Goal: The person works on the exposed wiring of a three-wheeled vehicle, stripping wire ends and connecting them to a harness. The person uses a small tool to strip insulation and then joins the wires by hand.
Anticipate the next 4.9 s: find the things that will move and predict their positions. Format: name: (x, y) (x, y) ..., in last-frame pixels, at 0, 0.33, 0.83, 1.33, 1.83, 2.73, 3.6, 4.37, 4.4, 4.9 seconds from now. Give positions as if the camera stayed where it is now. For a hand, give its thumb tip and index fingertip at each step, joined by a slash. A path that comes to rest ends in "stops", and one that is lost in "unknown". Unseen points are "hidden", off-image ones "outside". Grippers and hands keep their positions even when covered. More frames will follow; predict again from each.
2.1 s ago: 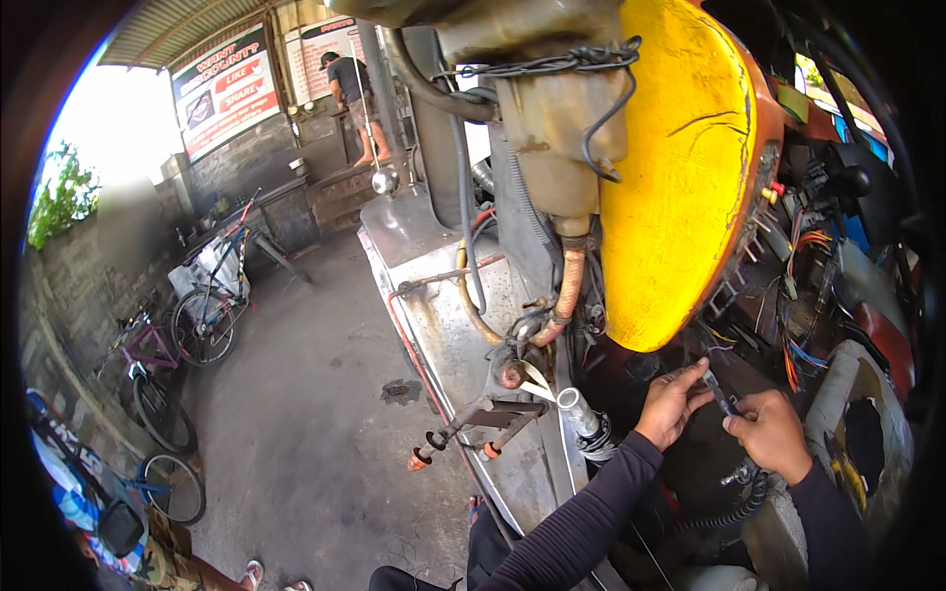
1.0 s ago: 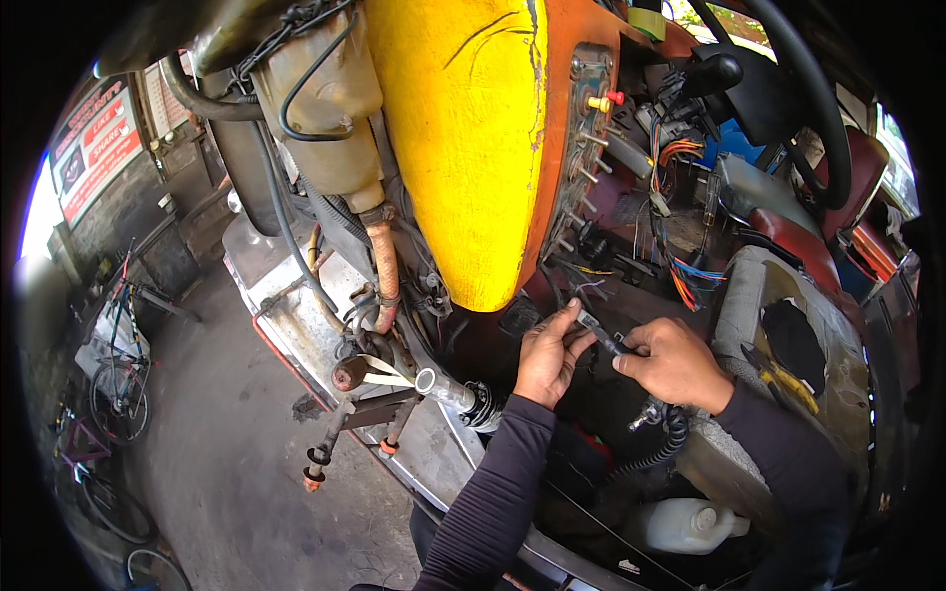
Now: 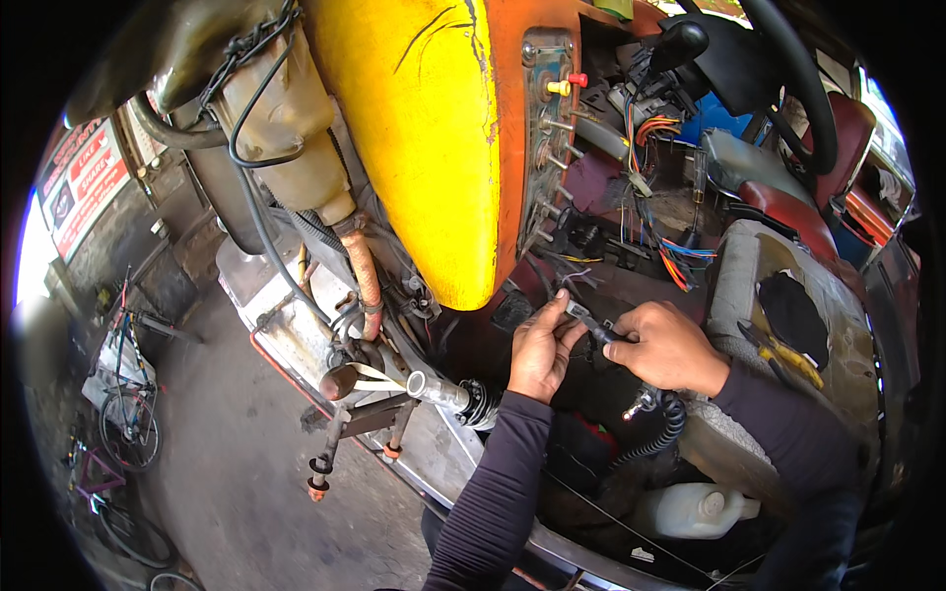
test light probe with coiled black cord: (606, 334) (603, 335) (602, 335) (601, 337) (601, 334) (618, 324) (616, 338) (619, 264) (620, 265) (621, 255)
small grey wiring connector with wires: (573, 307) (572, 308) (569, 309) (566, 309) (567, 308) (594, 296) (580, 308) (576, 322) (574, 323) (564, 317)
left hand: (559, 293)/(567, 299) (557, 293)/(565, 300) (555, 295)/(562, 298) (551, 294)/(557, 301) (551, 293)/(558, 297) (576, 283)/(591, 285) (569, 298)/(575, 290) (575, 304)/(573, 301) (571, 305)/(573, 303) (553, 297)/(570, 300)
right hand: (615, 350)/(622, 346) (614, 352)/(620, 346) (613, 354)/(622, 348) (610, 353)/(621, 353) (611, 351)/(623, 349) (629, 338)/(638, 343) (622, 349)/(629, 352) (591, 283)/(600, 282) (593, 284)/(603, 283) (596, 272)/(616, 268)

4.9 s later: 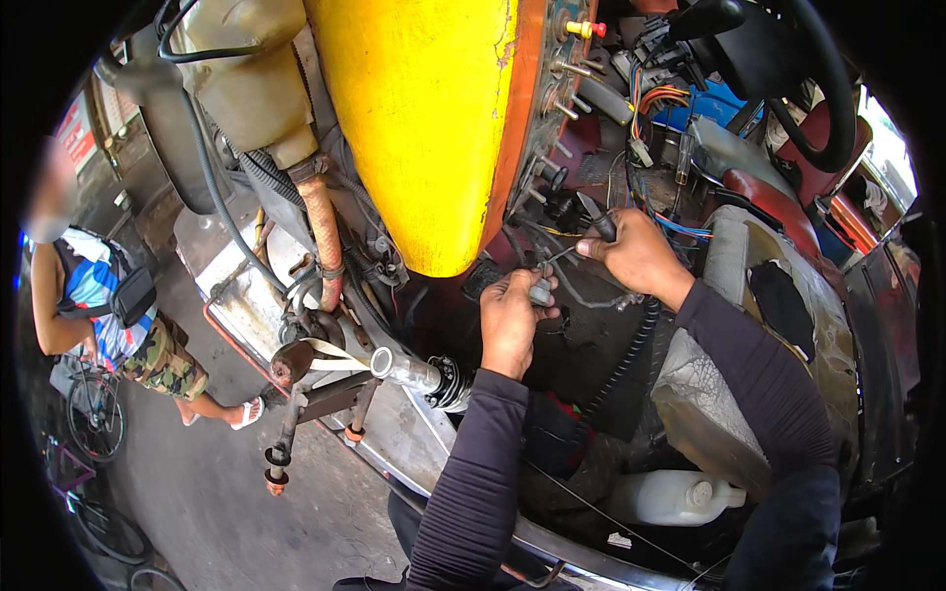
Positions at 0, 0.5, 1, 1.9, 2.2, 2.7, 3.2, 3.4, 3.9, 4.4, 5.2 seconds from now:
test light probe with coiled black cord: (606, 229) (592, 238) (590, 277) (589, 275) (596, 276) (609, 272) (598, 274) (599, 275) (612, 268) (606, 272) (602, 271)
left hand: (530, 269)/(548, 273) (549, 270)/(542, 254) (536, 269)/(538, 261) (536, 269)/(536, 260) (542, 265)/(542, 259) (552, 267)/(547, 256) stops
right hand: (579, 245)/(599, 242) (558, 269)/(573, 258) (578, 289)/(582, 268) (575, 292)/(582, 273) (582, 290)/(587, 273) (601, 292)/(600, 283) (584, 289)/(590, 287) (588, 288)/(590, 287) (600, 286)/(600, 279) (597, 290)/(594, 279) (598, 289)/(593, 276)

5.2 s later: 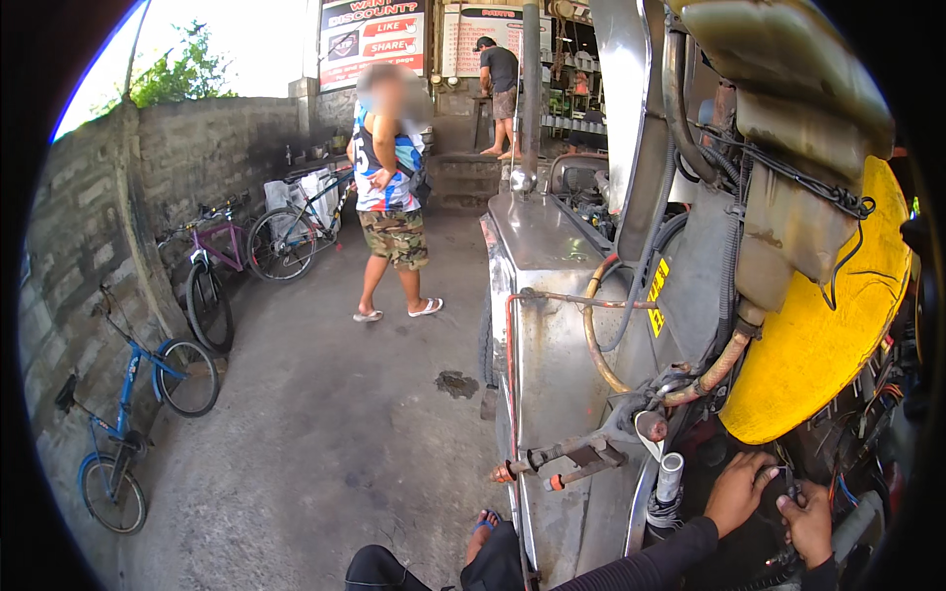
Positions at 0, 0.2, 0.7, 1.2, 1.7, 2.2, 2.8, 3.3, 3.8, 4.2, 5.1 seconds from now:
test light probe with coiled black cord: (792, 492) (793, 492) (792, 492) (792, 496) (785, 492) (774, 514) (766, 513) (768, 512) (773, 518) (771, 511) (773, 508)
right hand: (782, 503)/(784, 492) (782, 503)/(784, 493) (781, 503)/(783, 492) (777, 504)/(784, 496) (775, 499)/(784, 486) (766, 525)/(768, 514) (757, 520)/(758, 532) (759, 519)/(760, 529) (762, 526)/(761, 524) (763, 522)/(762, 520) (763, 516)/(759, 518)

